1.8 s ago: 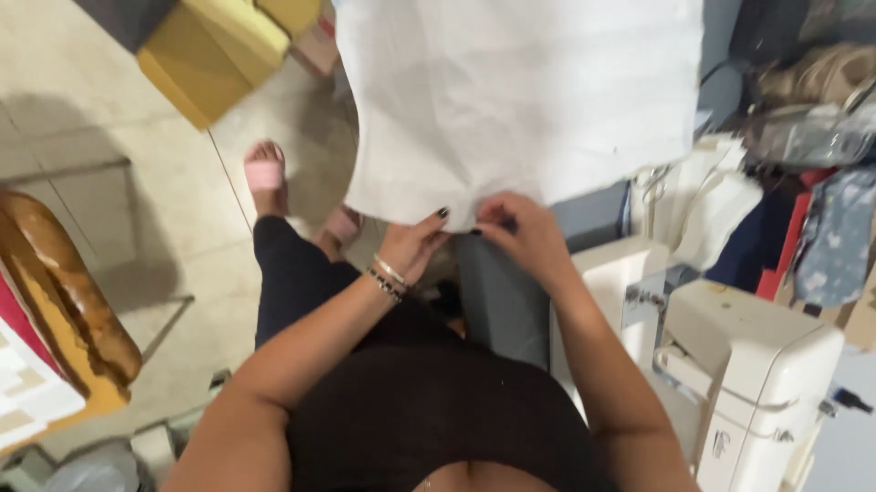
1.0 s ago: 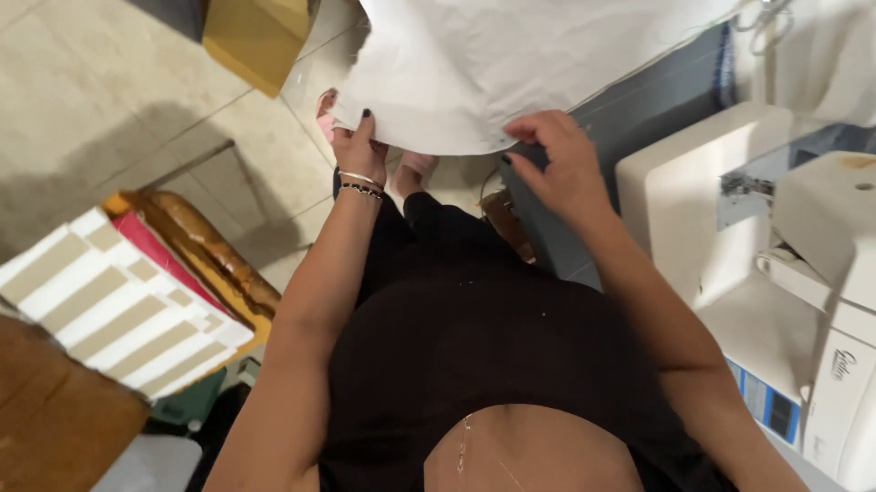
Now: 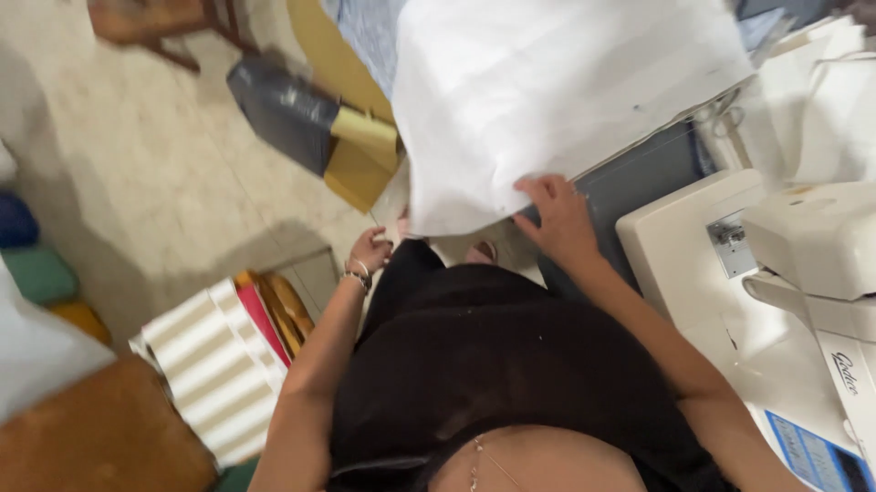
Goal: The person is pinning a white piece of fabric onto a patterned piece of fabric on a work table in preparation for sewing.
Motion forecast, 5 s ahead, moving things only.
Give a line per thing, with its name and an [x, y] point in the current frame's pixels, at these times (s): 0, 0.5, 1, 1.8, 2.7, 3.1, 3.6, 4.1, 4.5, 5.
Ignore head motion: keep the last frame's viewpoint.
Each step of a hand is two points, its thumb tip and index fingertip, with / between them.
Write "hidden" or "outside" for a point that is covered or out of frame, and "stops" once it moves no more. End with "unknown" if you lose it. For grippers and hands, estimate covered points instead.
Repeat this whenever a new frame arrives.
white and blue patterned fabric panel: [534, 75] outside outside outside outside outside outside outside [417, 5] [355, 21]
left hand: [391, 244]/[387, 227] outside outside outside outside [469, 58]/[505, 28] [425, 14]/outside [405, 7]/outside [360, 128]/[378, 113] [344, 164]/[361, 165]
right hand: [517, 223]/[518, 188] [588, 154]/[627, 149] [661, 101]/[666, 105] [712, 54]/[718, 65] [602, 98]/[627, 104] [523, 151]/[532, 152] [452, 167]/[474, 166] [421, 174]/[431, 174] [396, 177]/[402, 177] [383, 166]/[377, 168]

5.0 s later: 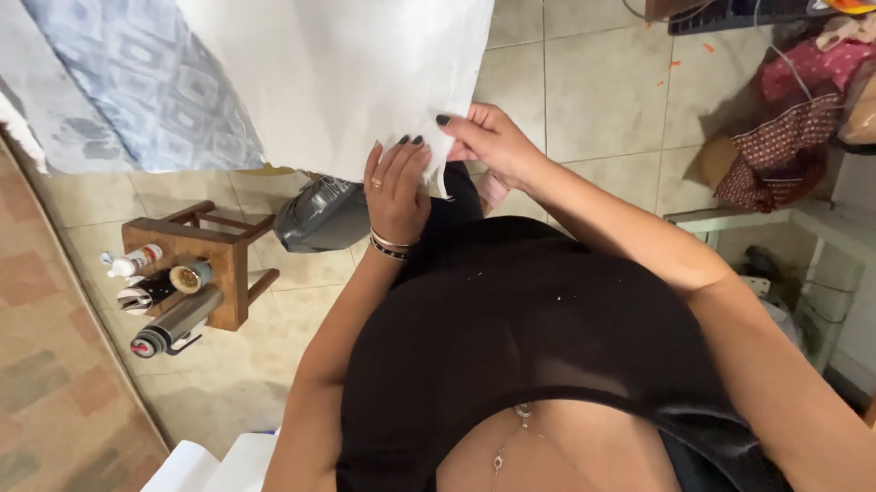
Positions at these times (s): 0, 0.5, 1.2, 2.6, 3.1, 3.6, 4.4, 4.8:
white and blue patterned fabric panel: [267, 75] outside outside outside outside outside [364, 38] [385, 20]
left hand: [421, 164]/[429, 145] [424, 163]/[432, 151] [390, 177]/[390, 136] [446, 170]/[442, 171] [453, 165]/[444, 163] [466, 169]/[469, 172] [439, 171]/[443, 171] [453, 179]/[449, 176]
right hand: [439, 120]/[439, 129] [439, 127]/[432, 119] outside unknown

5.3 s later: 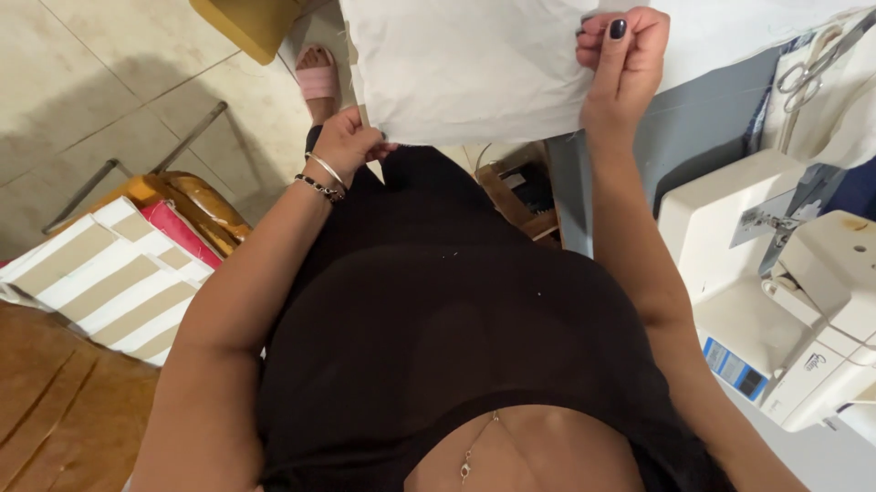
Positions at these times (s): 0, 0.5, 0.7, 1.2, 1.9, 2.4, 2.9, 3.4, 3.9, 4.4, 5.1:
white and blue patterned fabric panel: [534, 55] [548, 56] [539, 56] [545, 36] outside outside outside outside outside outside outside
small sewing pin: [583, 33] [441, 150] [432, 156] [427, 158] [434, 159] [441, 154] stops
left hand: [379, 135]/[382, 127] [380, 158]/[380, 148] [383, 162]/[384, 151] [387, 162]/[392, 145] [428, 144]/[420, 118] [427, 135]/[414, 94] outside outside outside outside outside
right hand: [623, 24]/[610, 27] [439, 136]/[448, 140] [432, 146]/[443, 148] [433, 152]/[439, 152] [437, 149]/[437, 151] [460, 131]/[462, 156] [460, 149]/[453, 164] [451, 147]/[443, 156] [453, 148]/[444, 156] [444, 152]/[446, 158] [463, 146]/[454, 150]

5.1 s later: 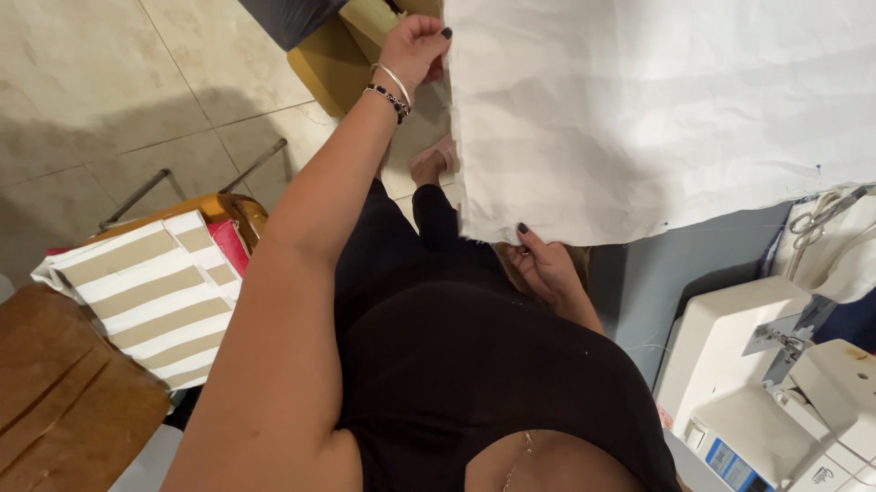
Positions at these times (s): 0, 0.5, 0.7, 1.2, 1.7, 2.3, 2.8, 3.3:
white and blue patterned fabric panel: [657, 102] [635, 123] [631, 118] [619, 121] [618, 130] [681, 134] outside outside
left hand: [450, 33]/[445, 33] [469, 147]/[465, 134] [459, 169]/[460, 153] [461, 191]/[466, 145] [460, 184]/[459, 161] [452, 168]/[454, 147] outside outside
right hand: [521, 229]/[511, 230] [517, 225]/[510, 230] [508, 236]/[506, 256] [466, 205]/[476, 168] [454, 220]/[454, 192] [567, 211]/[583, 205] [670, 235]/[669, 229] [840, 159]/[858, 168]

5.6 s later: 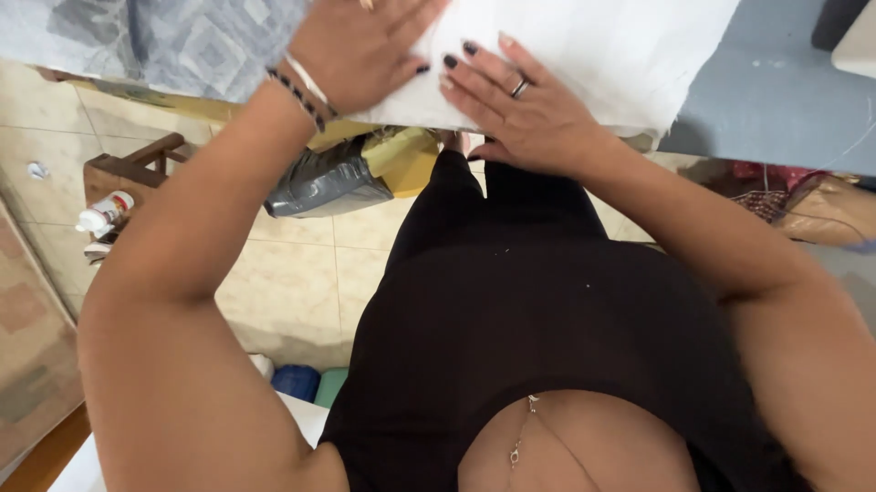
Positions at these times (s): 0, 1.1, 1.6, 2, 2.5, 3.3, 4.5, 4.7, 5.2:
white and blue patterned fabric panel: [397, 48] [396, 55] [413, 60] [424, 59] [420, 63] [418, 58] [397, 55] [389, 48] [386, 52]
right hand: [469, 149]/[443, 79] [477, 101]/[481, 112] [457, 124]/[457, 124] [442, 132]/[431, 116] [418, 120]/[419, 115] [431, 88]/[435, 97] [521, 134]/[526, 105] [499, 128]/[509, 99] [553, 131]/[546, 128]

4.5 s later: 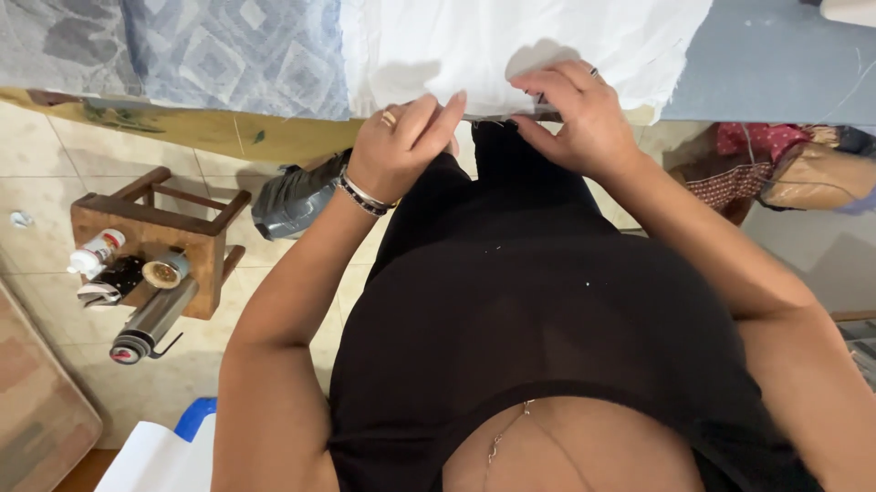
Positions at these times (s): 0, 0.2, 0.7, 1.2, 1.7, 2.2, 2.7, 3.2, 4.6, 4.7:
white and blue patterned fabric panel: [383, 52] [378, 44] [378, 47] [373, 49] [386, 31] [383, 19] outside outside outside outside
left hand: [451, 113]/[461, 100] [467, 121]/[448, 100] [437, 107]/[446, 102] [526, 91]/[565, 72] [575, 98]/[621, 56] [573, 115]/[628, 100] [634, 57]/[673, 18] [635, 57]/[674, 14] outside outside
right hand: [515, 115]/[519, 85] [493, 111]/[501, 79] [547, 107]/[540, 105] [582, 114]/[568, 109] [674, 114]/[675, 100] [653, 109]/[663, 119] [661, 88]/[669, 87] [675, 74]/[680, 73] [652, 108]/[656, 125] [683, 51]/[692, 82]

